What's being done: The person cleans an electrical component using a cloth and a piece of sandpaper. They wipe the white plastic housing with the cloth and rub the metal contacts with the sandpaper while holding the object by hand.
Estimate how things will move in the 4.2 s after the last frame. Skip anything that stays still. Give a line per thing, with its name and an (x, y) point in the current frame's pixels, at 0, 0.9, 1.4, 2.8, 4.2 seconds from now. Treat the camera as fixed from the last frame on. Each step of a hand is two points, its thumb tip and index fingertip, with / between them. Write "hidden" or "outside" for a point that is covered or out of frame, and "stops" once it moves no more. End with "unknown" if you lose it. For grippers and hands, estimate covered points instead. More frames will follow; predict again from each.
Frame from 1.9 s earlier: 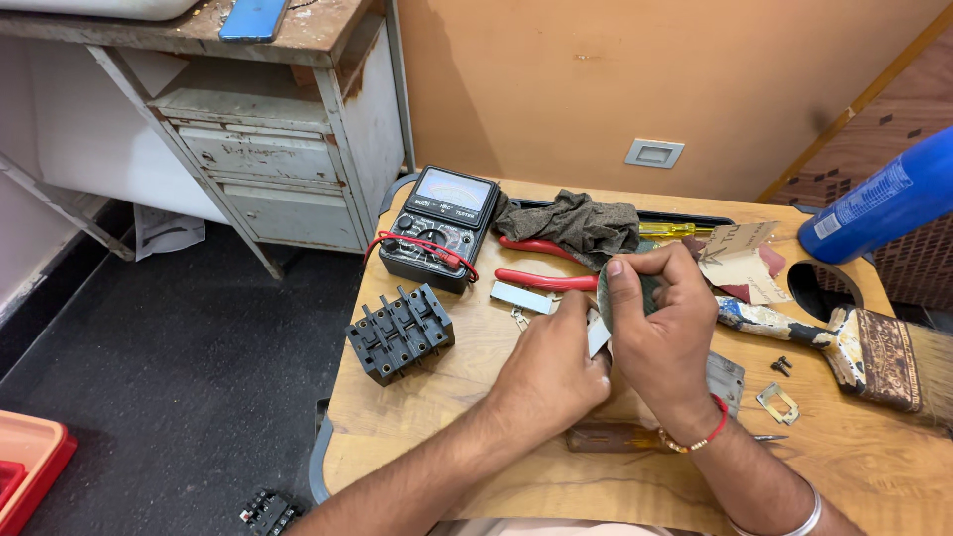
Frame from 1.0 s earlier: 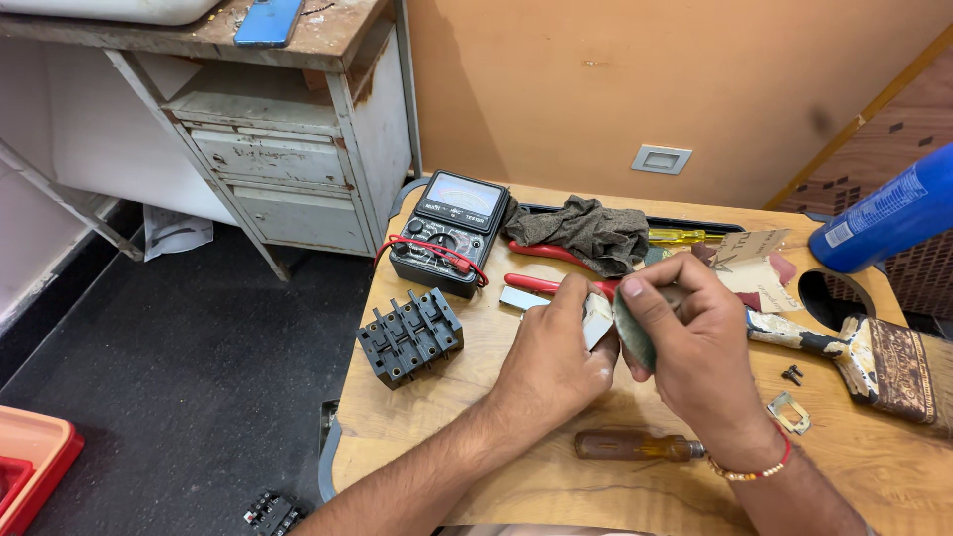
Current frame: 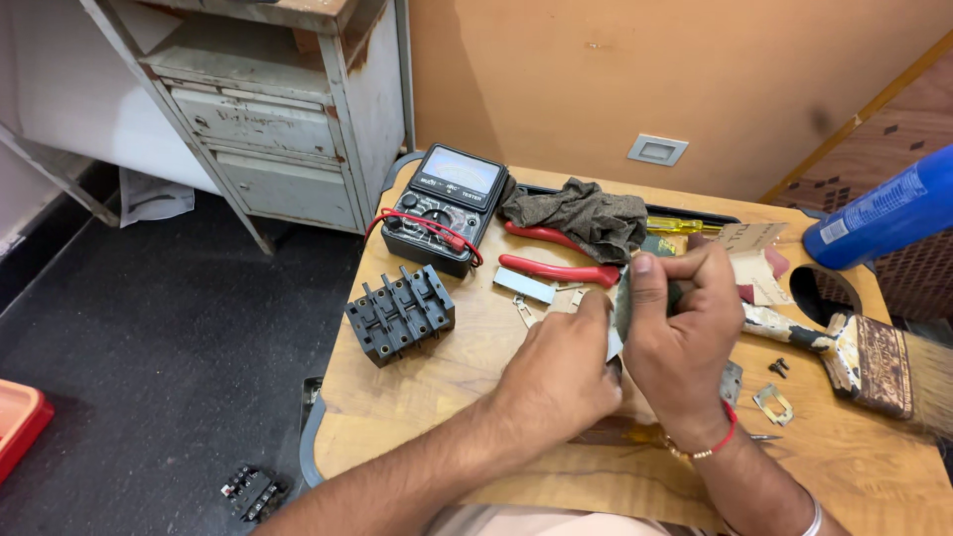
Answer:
white plastic housing: (614, 339) (610, 326) (616, 321) (627, 330) (622, 305)
green sandpaper piece: (622, 305) (665, 310) (666, 302) (656, 314) (641, 329)
left hand: (606, 362)/(591, 317) (611, 350)/(603, 305) (613, 342)/(602, 299) (622, 333)/(640, 305) (627, 315)/(639, 286)
right hand: (643, 265)/(657, 284) (688, 262)/(692, 282) (675, 253)/(677, 276) (670, 268)/(674, 287) (677, 277)/(678, 300)

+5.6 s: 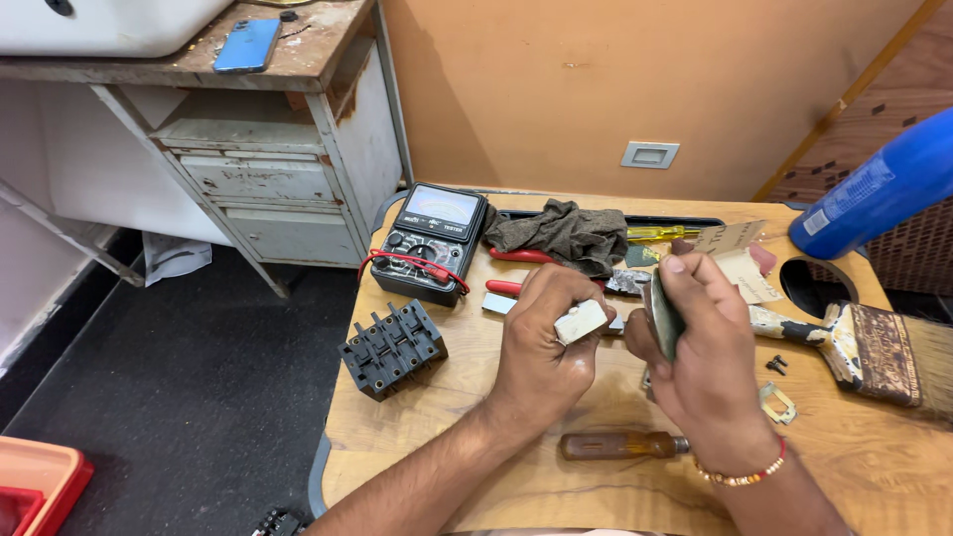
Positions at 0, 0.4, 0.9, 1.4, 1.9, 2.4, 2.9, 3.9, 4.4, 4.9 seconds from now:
white plastic housing: (581, 322) (595, 342) (580, 338) (590, 343) (596, 345) (582, 337) (582, 336) (597, 348) (592, 348) (588, 345)
green sandpaper piece: (664, 316) (624, 327) (603, 361) (621, 342) (622, 344) (607, 358) (600, 364) (628, 332) (621, 336) (613, 351)
left hand: (596, 320)/(599, 305) (600, 341)/(610, 324) (581, 352)/(599, 326) (579, 348)/(600, 322) (584, 353)/(601, 322) (581, 347)/(596, 318) (581, 345)/(596, 322) (588, 352)/(599, 330) (586, 354)/(601, 324) (584, 355)/(593, 326)
right hand: (672, 263)/(669, 288) (635, 276)/(640, 295) (620, 301)/(636, 317) (625, 291)/(640, 312) (630, 296)/(648, 318) (621, 298)/(637, 322) (617, 303)/(636, 326) (634, 287)/(650, 314) (626, 287)/(646, 315) (624, 292)/(641, 318)

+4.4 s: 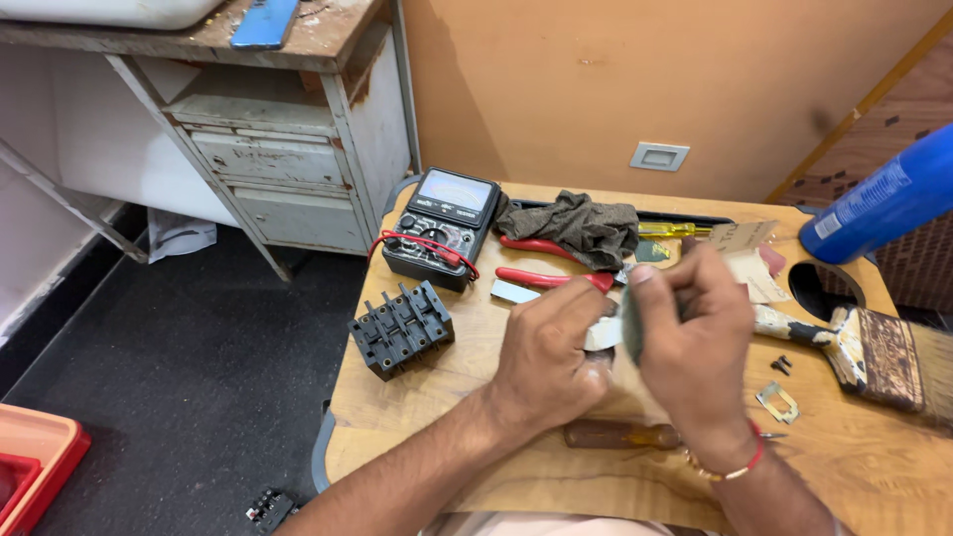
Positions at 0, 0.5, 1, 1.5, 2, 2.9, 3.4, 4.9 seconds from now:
green sandpaper piece: (631, 323) (623, 338) (610, 359) (619, 345) (636, 321) (624, 330) (612, 340) (618, 338)
right hand: (639, 274)/(657, 302) (636, 280)/(653, 306) (628, 296)/(646, 324) (628, 292)/(649, 320) (643, 273)/(657, 304) (630, 283)/(646, 310) (623, 285)/(640, 312) (622, 286)/(639, 313)

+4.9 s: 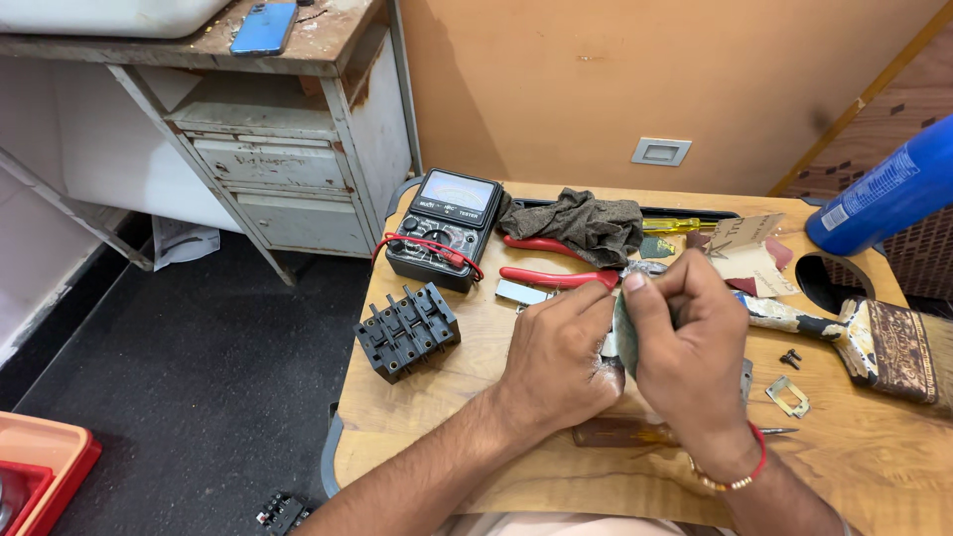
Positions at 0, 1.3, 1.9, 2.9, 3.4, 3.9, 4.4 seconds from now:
green sandpaper piece: (625, 333) (618, 344) (620, 352) (637, 326) (626, 341) (613, 357) (622, 345)
right hand: (629, 282)/(647, 309) (627, 293)/(646, 318) (626, 293)/(645, 319) (642, 280)/(655, 309) (635, 285)/(655, 313) (624, 301)/(650, 329) (624, 296)/(644, 325)

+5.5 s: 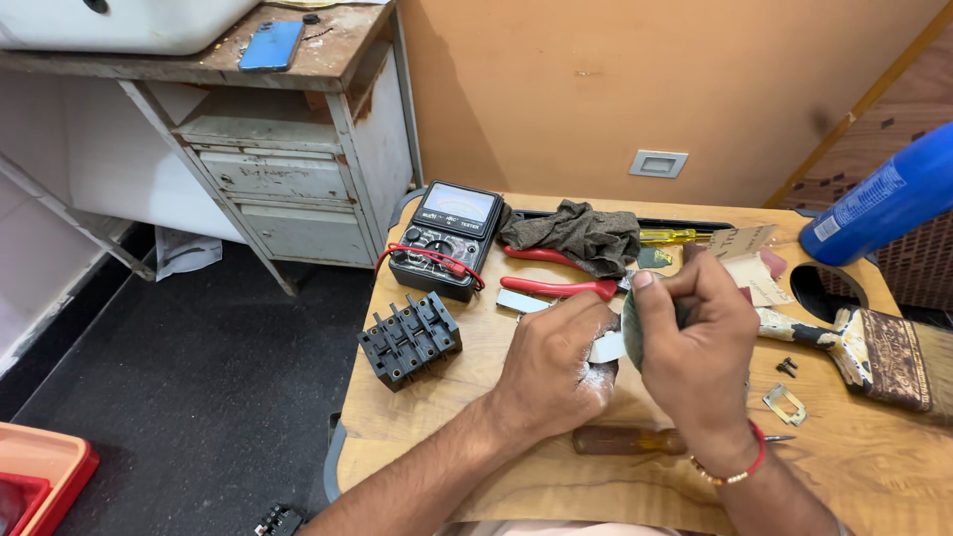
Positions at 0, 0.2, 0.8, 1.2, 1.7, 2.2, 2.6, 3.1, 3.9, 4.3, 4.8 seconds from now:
white plastic housing: (606, 347) (591, 341) (599, 341) (599, 337) (597, 339) (598, 331) (592, 330) (594, 331) (606, 335) (593, 324) (605, 334)
green sandpaper piece: (631, 329) (609, 353) (626, 341) (629, 334) (654, 339) (627, 342) (611, 359) (617, 349) (636, 339) (612, 357) (634, 340)
left hand: (600, 351)/(609, 330) (602, 346)/(606, 322) (604, 342)/(610, 321) (599, 339)/(606, 319) (609, 335)/(611, 317) (596, 336)/(612, 301) (610, 333)/(614, 301) (609, 338)/(612, 304) (602, 347)/(614, 303) (605, 341)/(612, 297) (612, 346)/(616, 299)
right hand: (638, 285)/(656, 317) (621, 297)/(643, 328) (634, 294)/(652, 327) (633, 290)/(651, 323) (664, 285)/(679, 312) (638, 293)/(655, 318) (627, 300)/(646, 326) (627, 304)/(644, 331) (645, 291)/(660, 319) (632, 301)/(650, 326) (640, 294)/(661, 325)

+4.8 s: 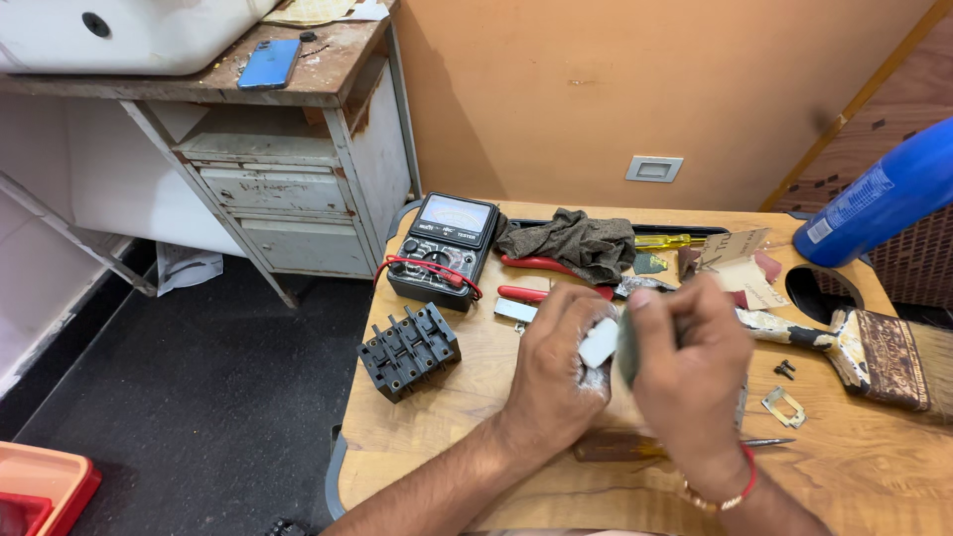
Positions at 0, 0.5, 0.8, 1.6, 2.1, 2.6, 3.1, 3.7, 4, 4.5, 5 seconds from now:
white plastic housing: (599, 342) (599, 351) (602, 356) (614, 357) (615, 356) (602, 355) (606, 352) (607, 354) (605, 353) (603, 354) (593, 350)
green sandpaper piece: (627, 347) (630, 352) (639, 357) (671, 334) (643, 344) (634, 367) (631, 347) (624, 343) (623, 349) (621, 348) (626, 372)
left hand: (606, 354)/(608, 308) (601, 357)/(612, 316) (605, 359)/(619, 323) (643, 396)/(622, 343) (628, 399)/(638, 348) (608, 364)/(604, 331) (602, 356)/(599, 323) (603, 368)/(600, 313) (604, 368)/(598, 315) (598, 367)/(594, 321) (598, 357)/(593, 326)
right hand: (632, 302)/(653, 332) (641, 300)/(656, 327) (641, 302)/(657, 331) (672, 279)/(674, 300) (643, 281)/(651, 310) (629, 300)/(643, 335) (639, 290)/(646, 320) (631, 281)/(644, 311) (624, 289)/(637, 316) (621, 285)/(632, 314) (626, 305)/(642, 337)

